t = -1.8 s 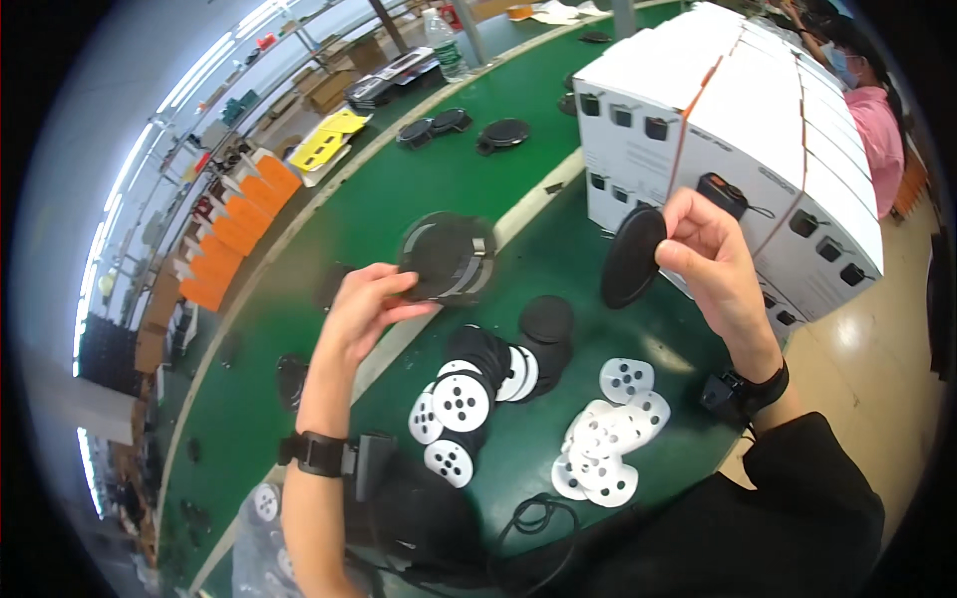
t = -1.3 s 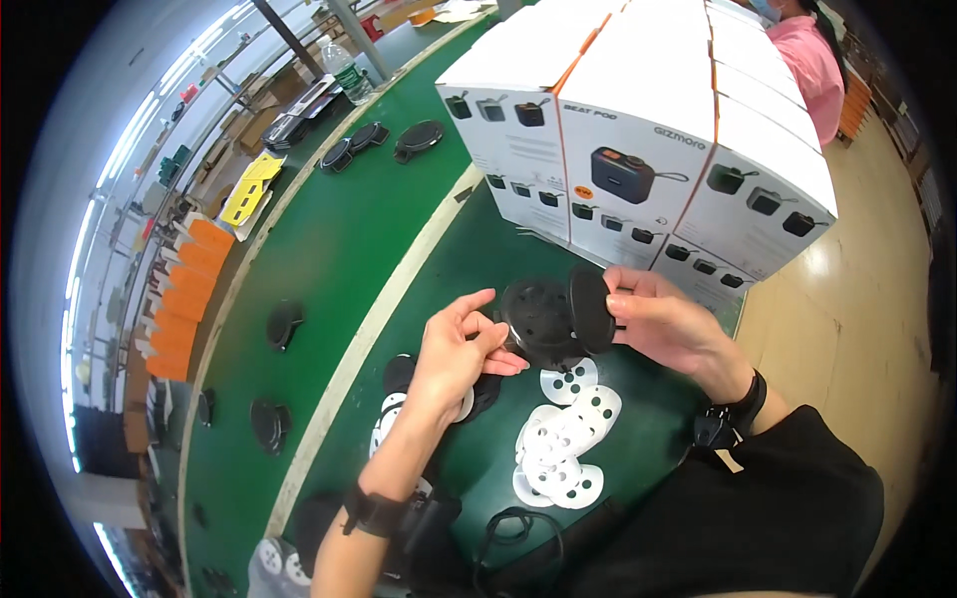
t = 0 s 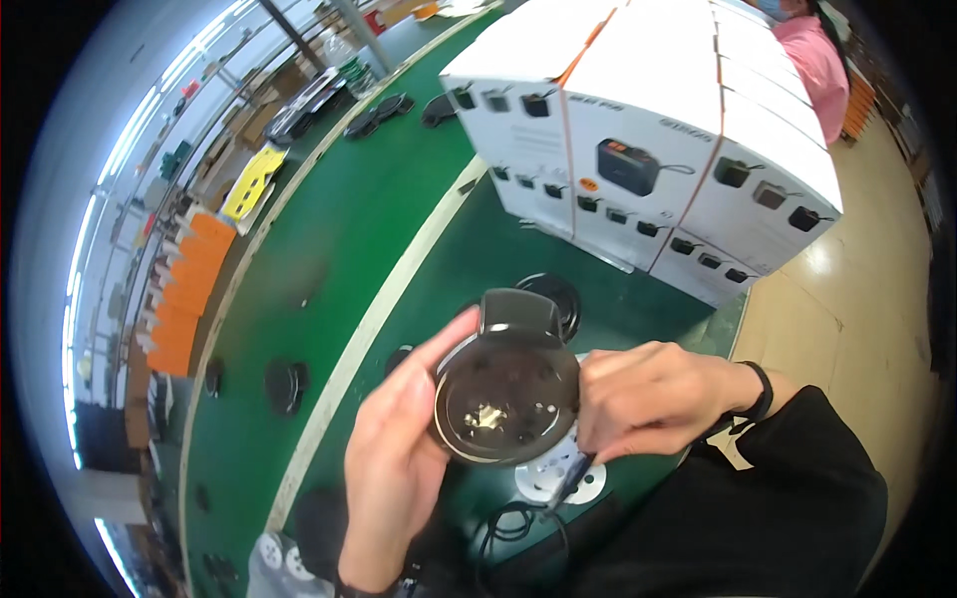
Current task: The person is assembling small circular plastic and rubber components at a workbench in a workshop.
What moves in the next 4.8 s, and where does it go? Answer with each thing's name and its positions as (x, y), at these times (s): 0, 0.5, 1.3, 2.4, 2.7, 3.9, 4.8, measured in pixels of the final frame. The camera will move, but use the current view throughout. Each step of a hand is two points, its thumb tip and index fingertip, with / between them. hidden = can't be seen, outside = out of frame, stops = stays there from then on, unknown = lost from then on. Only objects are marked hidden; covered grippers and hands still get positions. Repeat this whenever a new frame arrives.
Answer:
round glossy dark plastic cover: (505, 395) (276, 585) (288, 549) (381, 584) (396, 581) (388, 584) (340, 552)
black rubber disc pad: (570, 481) outside outside hidden hidden hidden (420, 554)
left hand: (420, 367)/(466, 319) (281, 591)/(305, 507) (353, 548)/(289, 499) outside/(410, 518) outside/(425, 519) outside/(395, 528) (405, 569)/(342, 538)
right hand: (597, 459)/(602, 448) (484, 588)/(480, 574) (459, 597)/(450, 582) outside outside outside (446, 551)/(458, 546)

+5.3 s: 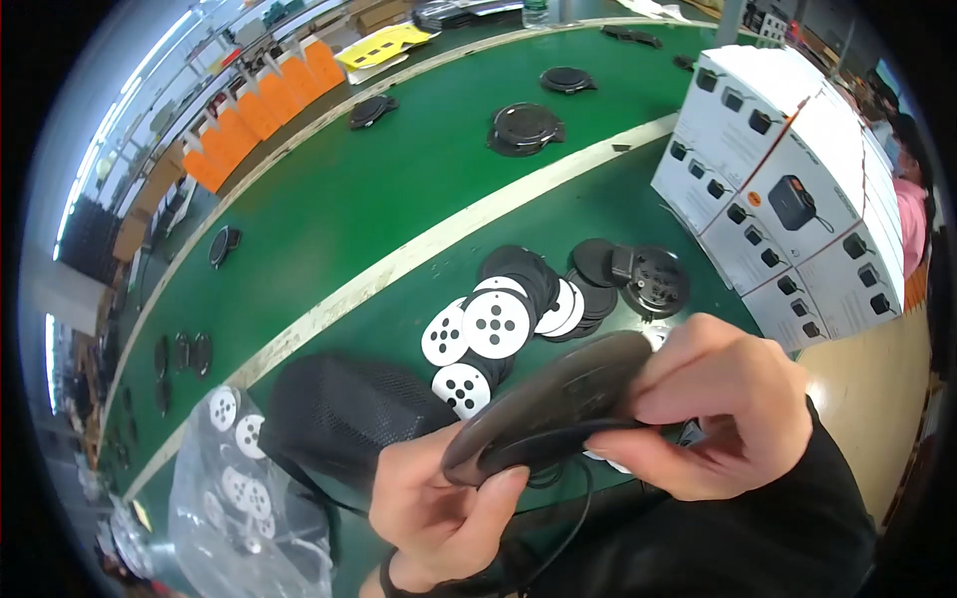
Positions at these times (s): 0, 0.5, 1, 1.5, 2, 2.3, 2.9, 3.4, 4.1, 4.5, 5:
round glossy dark plastic cover: (547, 401) (577, 384) (590, 364) (440, 182) (487, 156) stops
black rubber disc pad: (550, 443) (590, 409) (593, 377) (437, 179) (487, 153) stops
black rubber disc pad: (595, 260) (595, 260) (595, 260) (595, 260) (595, 260) (595, 260) (590, 255) (517, 296) (487, 412) (498, 392) (480, 411)
white perforated backing paper: hidden hidden hidden hidden hidden hidden hidden hidden (521, 365) (524, 375) (509, 383)
left hand: (512, 481)/(457, 419) (450, 474)/(368, 418) (466, 433)/(412, 372) (296, 408)/(222, 314) (337, 471)/(276, 359) (393, 482)/(347, 373) (433, 507)/(381, 397) (486, 432)/(444, 341) (506, 505)/(397, 397) (507, 517)/(406, 419) (487, 518)/(399, 421)
right hand: (585, 441)/(635, 416) (565, 434)/(635, 426) (548, 366)/(595, 282) (425, 182)/(454, 213) (620, 265)/(608, 224) (660, 297)/(652, 234) (612, 269)/(582, 225) (556, 313)/(571, 288) (528, 477)/(551, 461) (554, 482)/(566, 483) (541, 498)/(572, 485)

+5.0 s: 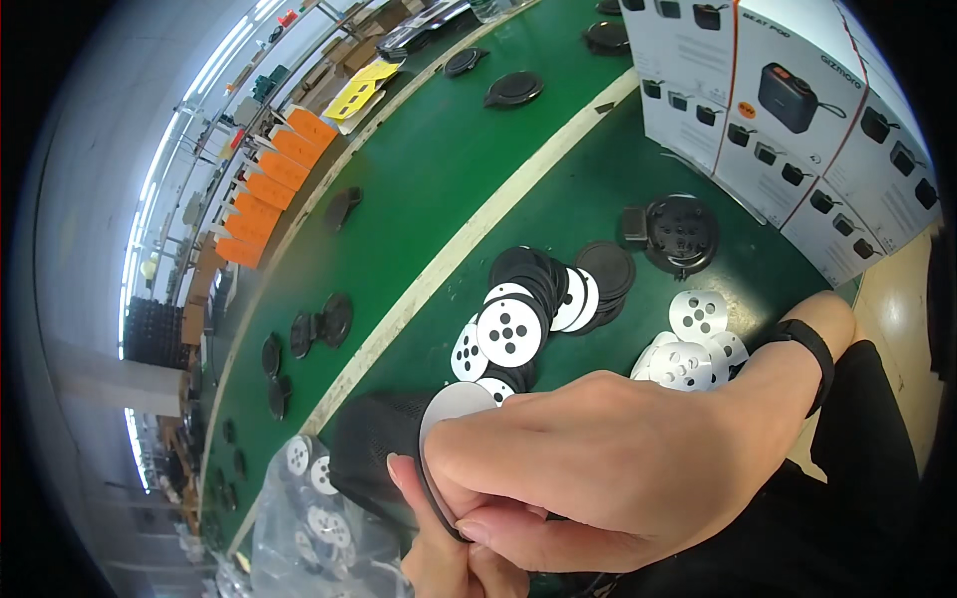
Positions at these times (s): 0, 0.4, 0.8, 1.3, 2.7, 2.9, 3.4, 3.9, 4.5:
black rubber disc pad: (446, 434) (469, 490) (437, 484) (454, 459) (459, 466) (467, 455) (464, 455) (483, 450) (485, 409)
white perforated backing paper: (458, 405) (447, 448) (437, 486) hidden (470, 425) (478, 423) (476, 414) (494, 420) (664, 382)
left hand: (461, 535)/(378, 449) (438, 512)/(458, 461) (441, 528)/(404, 470) (441, 514)/(397, 440) (438, 549)/(370, 457) (448, 551)/(391, 451) (450, 546)/(415, 423) (467, 507)/(446, 461) (405, 433)/(421, 432)
right hand: (478, 522)/(509, 510) (479, 481)/(481, 448) (502, 440)/(494, 425) (472, 509)/(497, 500) (488, 551)/(519, 543) (502, 567)/(563, 551) (488, 531)/(514, 530) (515, 515)/(557, 512) (698, 397)/(706, 390)

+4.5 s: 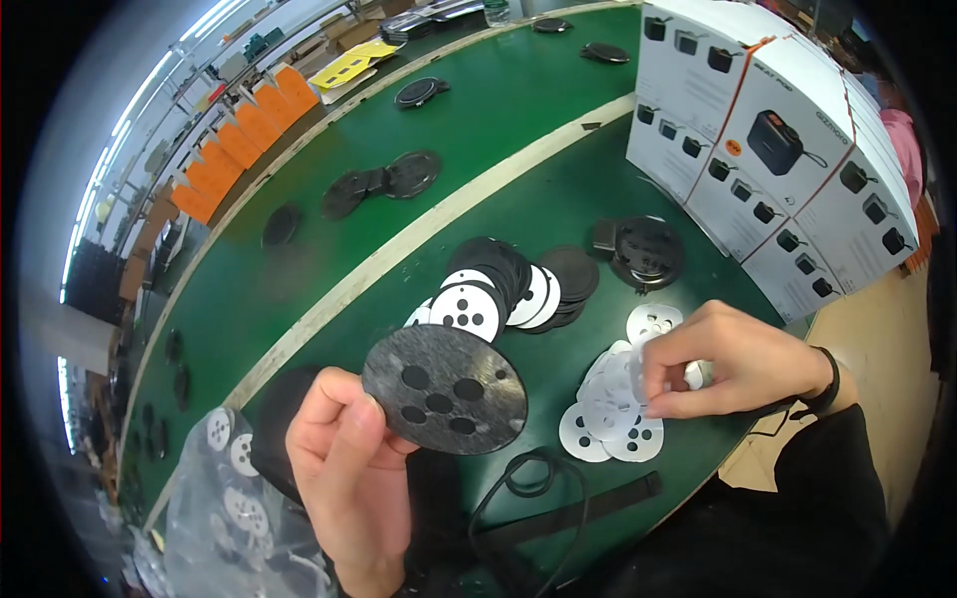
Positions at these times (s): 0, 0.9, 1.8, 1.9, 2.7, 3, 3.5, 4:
black rubber disc pad: (444, 389) (604, 371) (649, 334) (666, 340) (626, 499) (632, 483) (614, 480) hidden
round glossy dark plastic cover: (347, 194) (384, 176) (439, 179) (451, 205) (556, 392) (552, 399) (587, 379) (708, 392)
left hand: (355, 404)/(371, 406) (401, 183)/(411, 137) (446, 228)/(437, 187) (446, 288)/(432, 224) (512, 468)/(499, 387) (496, 453)/(444, 361) (502, 451)/(464, 383) (586, 554)/(573, 445)
right hand: (662, 400)/(669, 395) (628, 341)/(635, 325) (677, 324)/(665, 286) (684, 327)/(675, 286) (666, 463)/(656, 440) (656, 456)/(647, 435) (664, 447)/(674, 419) (724, 465)/(751, 411)

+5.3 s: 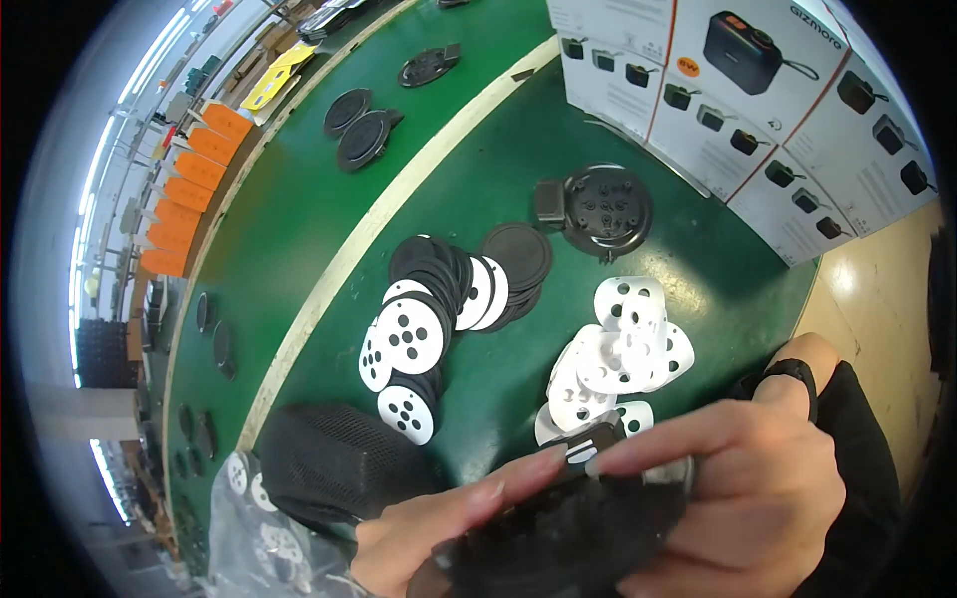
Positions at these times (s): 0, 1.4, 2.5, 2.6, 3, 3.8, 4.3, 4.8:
black rubber disc pad: hidden (522, 478) (766, 284) (751, 302) (485, 466) (419, 23) stops
round glossy dark plastic cover: (565, 531) (497, 444) (757, 268) (742, 288) (484, 458) (419, 26) stops
black rubber disc pad: (516, 256) (516, 256) (516, 256) (516, 256) (516, 256) (516, 256) (506, 256) (313, 446)
left hand: (501, 530)/(523, 439) (491, 460)/(500, 435) (480, 500)/(485, 460) (485, 497)/(488, 462) (400, 476)/(407, 418) (331, 477)/(270, 400) (368, 472)/(324, 401) (349, 498)/(324, 418)
right hand: (620, 550)/(651, 549) (607, 478)/(674, 475) (558, 432)/(599, 437) (549, 436)/(582, 419) (484, 422)/(536, 413) (590, 220)/(554, 176) (537, 255)/(510, 222) (371, 531)/(346, 517)

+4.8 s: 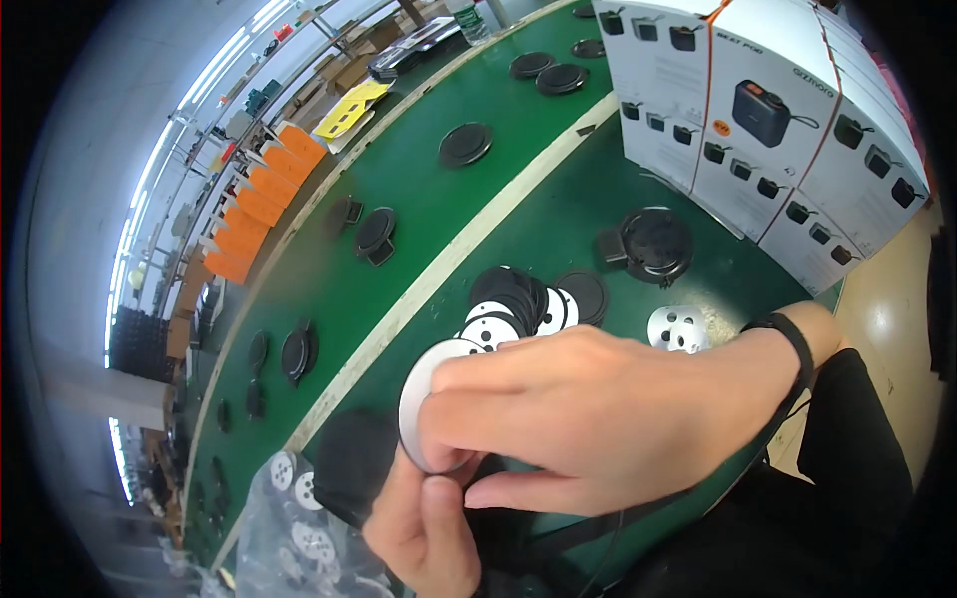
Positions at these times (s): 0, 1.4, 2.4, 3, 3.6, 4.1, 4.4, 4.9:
black rubber disc pad: (435, 404) (471, 430) (488, 420) (476, 426) (596, 435) (614, 404) (606, 403) (608, 384)
round glossy dark plastic cover: (298, 351) (298, 351) (298, 351) (298, 351) (298, 351) (298, 351) (380, 244) (388, 263)
white perforated backing paper: (434, 383) (479, 396) (496, 397) (611, 410) hidden hidden hidden hidden
left hand: (443, 465)/(427, 397) (468, 488)/(437, 421) (511, 498)/(484, 457) (388, 440)/(421, 440) (533, 445)/(553, 425) (406, 252)/(396, 223) (384, 261)/(343, 236) (361, 305)/(342, 284)
right hand: (471, 484)/(460, 461) (497, 483)/(499, 482) (511, 484)/(525, 483) (696, 397)/(701, 413) (580, 430)/(541, 442) (638, 371)/(630, 360) (635, 376)/(626, 369) (646, 365)/(638, 349)

